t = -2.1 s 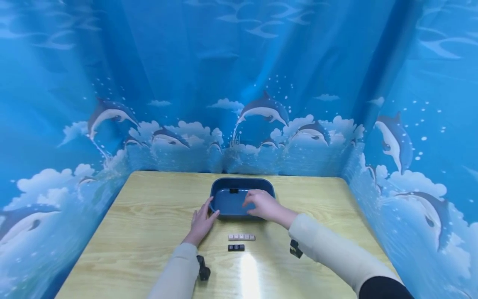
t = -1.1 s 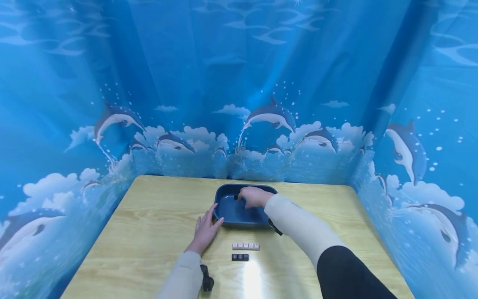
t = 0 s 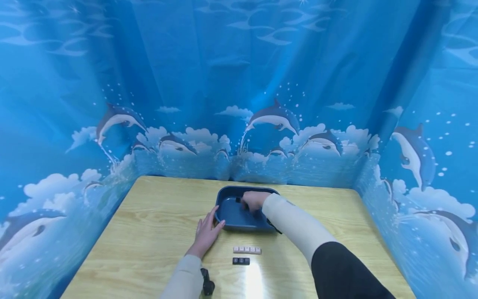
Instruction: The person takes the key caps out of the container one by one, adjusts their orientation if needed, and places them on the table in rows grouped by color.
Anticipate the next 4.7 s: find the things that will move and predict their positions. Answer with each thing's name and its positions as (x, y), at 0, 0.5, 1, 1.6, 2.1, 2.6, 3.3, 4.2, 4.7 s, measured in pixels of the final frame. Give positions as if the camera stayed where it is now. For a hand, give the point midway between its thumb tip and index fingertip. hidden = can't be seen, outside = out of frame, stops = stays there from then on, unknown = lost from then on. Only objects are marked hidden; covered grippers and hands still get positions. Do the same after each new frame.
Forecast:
black key cap: (243, 203) (253, 212) (258, 212) (266, 211) (268, 219) (268, 240) (263, 250) (256, 257) (254, 259)
right hand: (246, 212) (255, 216) (260, 216) (263, 215) (263, 225) (263, 243) (260, 252) (254, 259) (253, 260)

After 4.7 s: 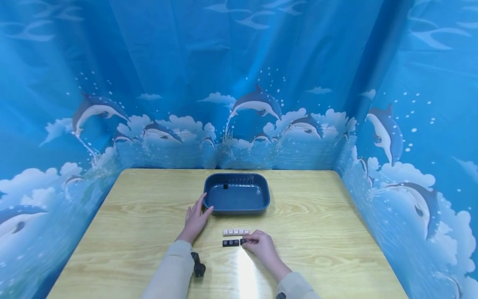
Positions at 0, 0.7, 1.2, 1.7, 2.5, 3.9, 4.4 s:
right hand: (242, 242) (240, 242) (240, 242) (240, 243) (242, 231) (225, 192) (225, 192)

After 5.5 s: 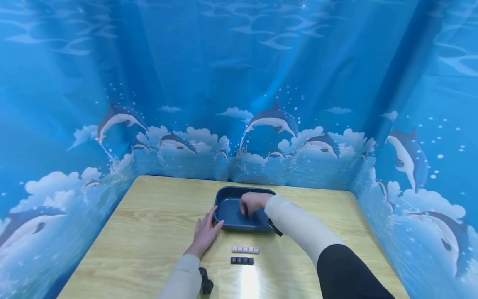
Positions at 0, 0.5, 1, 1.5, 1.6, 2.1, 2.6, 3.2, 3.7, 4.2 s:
black key cap: (246, 212) (252, 212) (256, 216) (261, 226) (262, 228) (266, 240) (265, 253) (261, 258) stops
right hand: (247, 216) (251, 215) (255, 222) (258, 234) (259, 235) (261, 245) (261, 256) (260, 260) (256, 261) (256, 261)

